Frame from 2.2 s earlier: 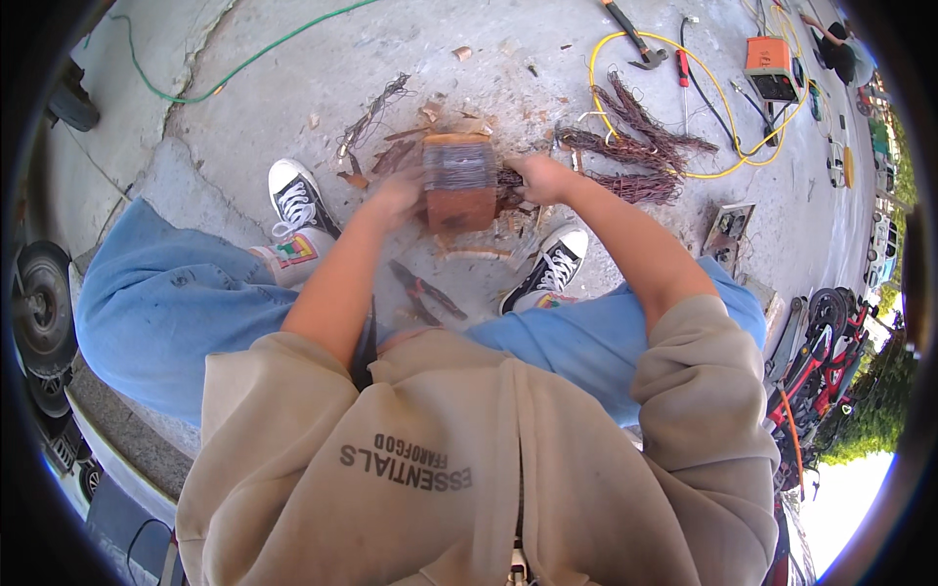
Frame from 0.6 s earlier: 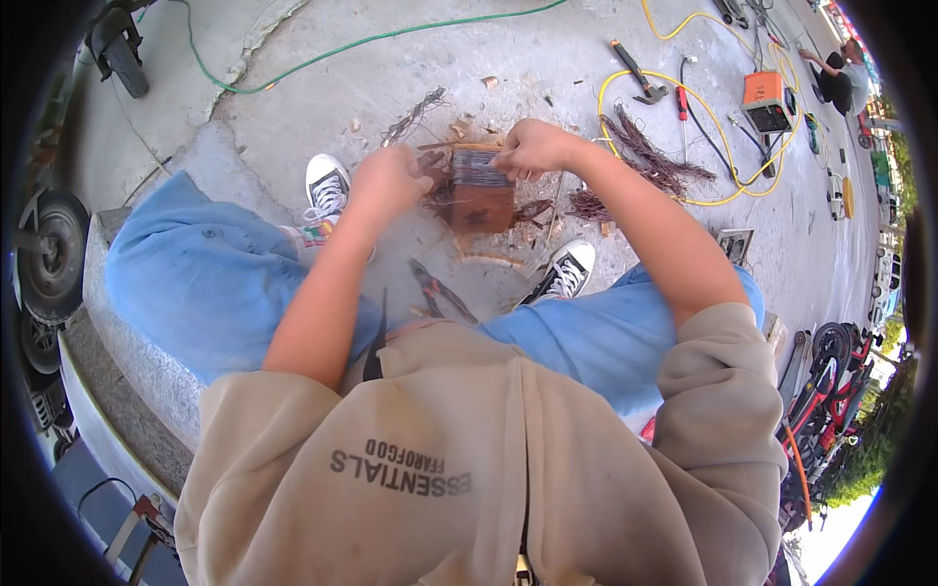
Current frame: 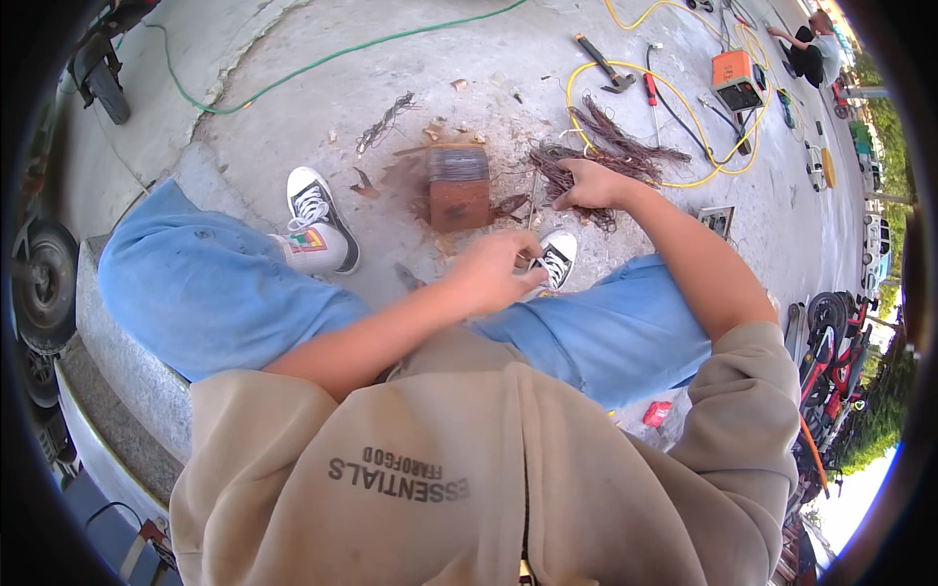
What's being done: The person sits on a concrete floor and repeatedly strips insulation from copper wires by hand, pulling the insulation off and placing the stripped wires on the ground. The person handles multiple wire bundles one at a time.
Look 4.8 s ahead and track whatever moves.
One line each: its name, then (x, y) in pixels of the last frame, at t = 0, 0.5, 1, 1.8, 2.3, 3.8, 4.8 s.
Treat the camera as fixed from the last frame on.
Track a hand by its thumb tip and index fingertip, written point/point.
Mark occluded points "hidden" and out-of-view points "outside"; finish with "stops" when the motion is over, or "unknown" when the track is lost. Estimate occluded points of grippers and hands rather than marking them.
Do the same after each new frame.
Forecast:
bundle of dark copper wire: (566, 179) (506, 181) (490, 191) (413, 188) (403, 182) (517, 203) (502, 186)
left hand: (532, 262)/(525, 246) (423, 197)/(432, 179) (430, 203)/(438, 194) (422, 183)/(406, 176) (389, 180)/(372, 158) (423, 179)/(439, 174) (416, 194)/(426, 180)
right hand: (552, 204)/(547, 181) (529, 186)/(503, 172) (479, 203)/(479, 190) (464, 201)/(459, 189) (489, 163)/(487, 152) (532, 218)/(529, 198) (501, 195)/(501, 179)

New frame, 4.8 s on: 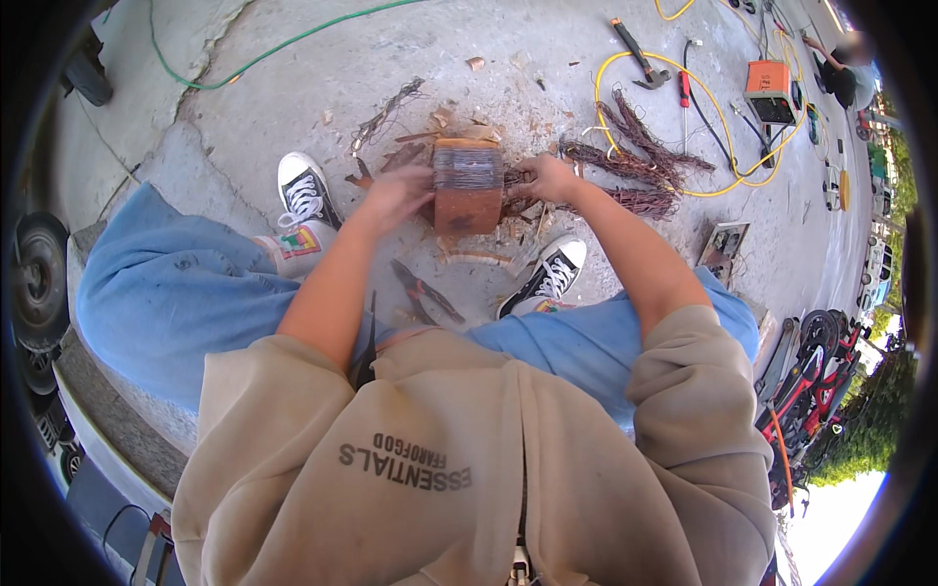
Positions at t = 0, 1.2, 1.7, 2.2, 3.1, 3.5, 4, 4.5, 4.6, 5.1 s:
bundle of dark copper wire: (514, 180) (444, 101) (596, 64) (453, 119) (474, 114) (578, 185) (530, 185) (502, 193) (430, 190) (424, 183)
left hand: (420, 186)/(432, 169) (402, 94)/(365, 49) (388, 91)/(379, 128) (403, 23)/(411, 20) (447, 35)/(463, 77) (420, 148)/(429, 151) (431, 166)/(445, 167) (433, 188)/(443, 186) (427, 190)/(435, 190) (427, 174)/(431, 173)
right hand: (513, 192)/(514, 172) (417, 129)/(427, 123) (537, 39)/(554, 56) (415, 179)/(450, 167) (465, 166)/(495, 159) (573, 204)/(575, 171) (554, 191)/(547, 176) (496, 202)/(491, 189) (494, 202)/(489, 185) (485, 191)/(483, 179)

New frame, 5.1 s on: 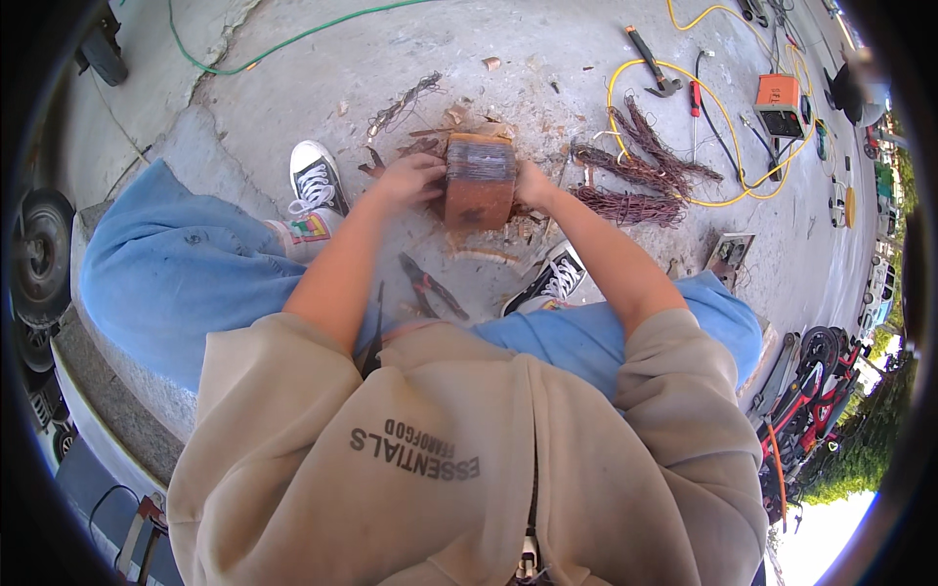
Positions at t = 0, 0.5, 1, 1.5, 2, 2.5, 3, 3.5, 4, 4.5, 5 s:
bundle of dark copper wire: (435, 179) (424, 169) (512, 138) (542, 188) (519, 192) (525, 190) (434, 170) (428, 166) (536, 118) (535, 195) (514, 192)
left hand: (439, 169)/(443, 169) (408, 165)/(405, 159) (489, 143)/(481, 122) (446, 152)/(455, 154) (458, 183)/(472, 169) (444, 186)/(454, 175) (439, 184)/(440, 162) (411, 169)/(409, 155) (475, 115)/(473, 104) (442, 165)/(456, 165) (449, 176)/(465, 167)
right hand: (496, 190)/(495, 178) (493, 139)/(493, 112) (499, 170)/(513, 136) (549, 206)/(553, 177) (516, 198)/(523, 185) (522, 205)/(530, 187) (504, 192)/(495, 182) (510, 165)/(508, 127) (531, 159)/(540, 125) (547, 221)/(557, 206) (512, 197)/(507, 184)

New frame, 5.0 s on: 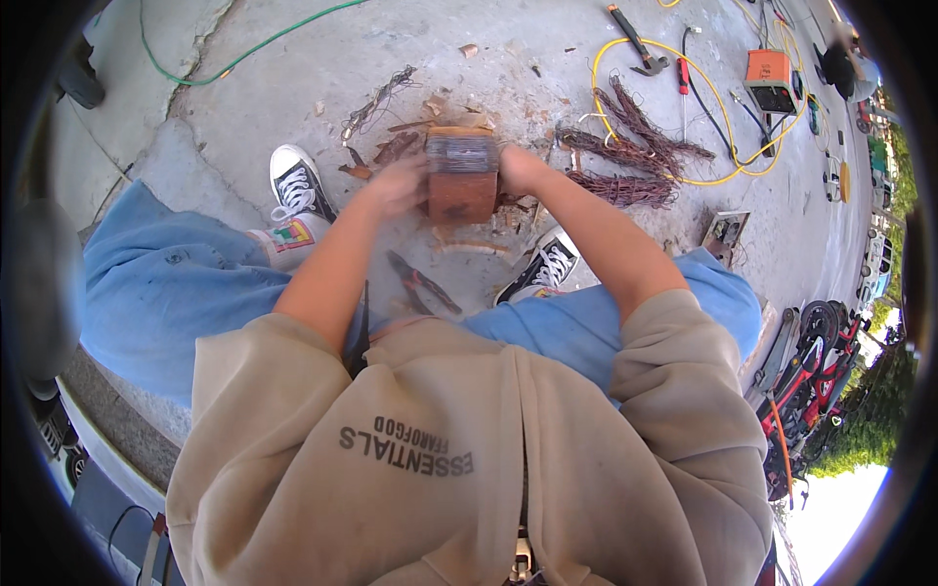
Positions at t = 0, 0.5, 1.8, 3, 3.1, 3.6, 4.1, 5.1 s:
bundle of dark copper wire: (500, 180) (505, 175) (374, 189) (704, 12) (842, 63) (667, 82) (519, 134) (597, 135)
left hand: (431, 168)/(447, 158) (426, 168)/(442, 163) (345, 180)/(341, 176) (429, 165)/(415, 176) (400, 153)/(386, 164) (386, 123)/(382, 107) (531, 62)/(520, 45) (612, 205)/(603, 193)
right hand: (498, 186)/(492, 172) (505, 185)/(511, 170) (489, 207)/(470, 136) unknown

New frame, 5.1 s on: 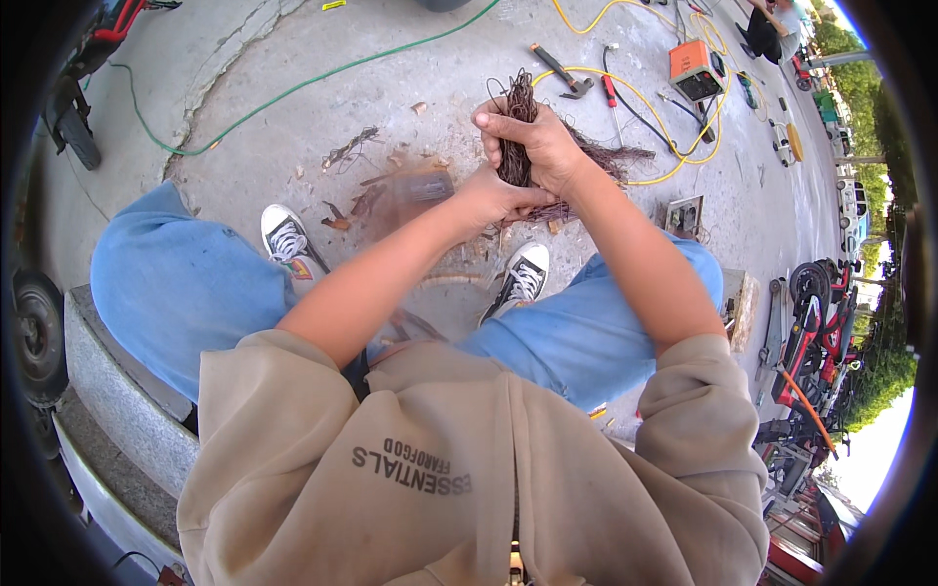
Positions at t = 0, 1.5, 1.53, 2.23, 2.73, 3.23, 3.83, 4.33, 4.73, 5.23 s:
bundle of dark copper wire: (516, 139) (507, 215) (505, 215) (521, 193) (461, 204) (383, 212) (354, 209) (408, 157) (506, 185) (472, 214)
left hand: (547, 196)/(538, 190) (496, 227)/(481, 221) (492, 227)/(478, 222) (376, 182)/(379, 185) (392, 223)/(396, 204) (376, 212)/(374, 204) (346, 200)/(338, 198) (408, 133)/(396, 132) (389, 186)/(390, 185) (405, 218)/(410, 198)
right hand: (473, 114)/(489, 127) (532, 217)/(532, 208) (531, 220)/(531, 213) (539, 215)/(537, 188) (469, 217)/(464, 203) (455, 220)/(452, 208) (456, 196)/(456, 176) (406, 196)/(419, 176) (526, 205)/(518, 180) (489, 203)/(480, 195)

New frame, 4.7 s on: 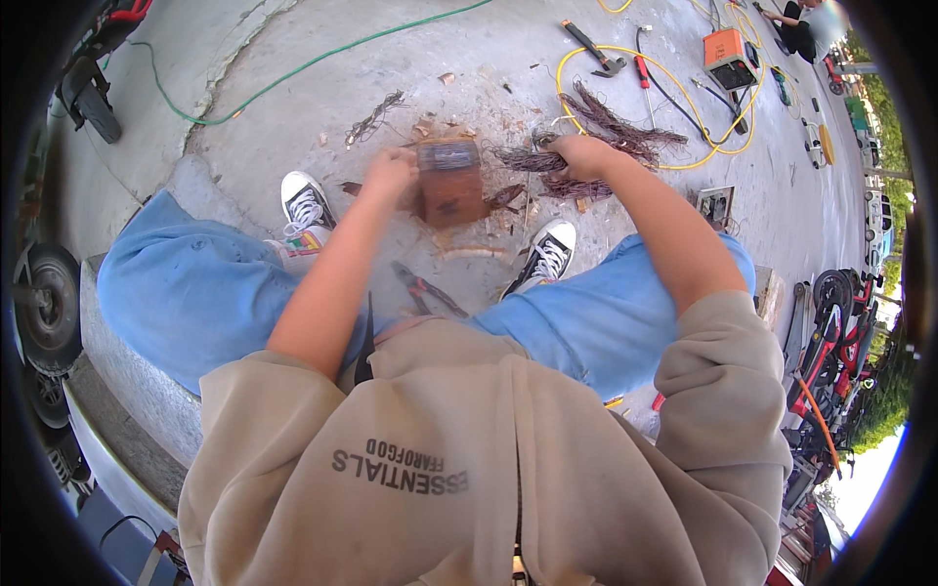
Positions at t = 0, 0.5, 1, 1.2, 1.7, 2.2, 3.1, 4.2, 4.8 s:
bundle of dark copper wire: (536, 160) (500, 187) (486, 194) (409, 189) (413, 194) (376, 184) (525, 180) (497, 188) (384, 183)
left hand: (415, 154)/(416, 153) (431, 187)/(436, 168) (429, 195)/(437, 179) (421, 188)/(430, 179) (410, 180)/(412, 175) (352, 170)/(351, 169) (425, 184)/(431, 187) (429, 191)/(436, 181) (374, 179)/(365, 174)
right hand: (556, 181)/(549, 155) (518, 177)/(509, 169) (480, 201)/(471, 187) (466, 195)/(460, 176) (493, 181)/(490, 159) (477, 192)/(460, 151) (534, 211)/(541, 187) (498, 194)/(512, 182) (482, 152)/(485, 132)

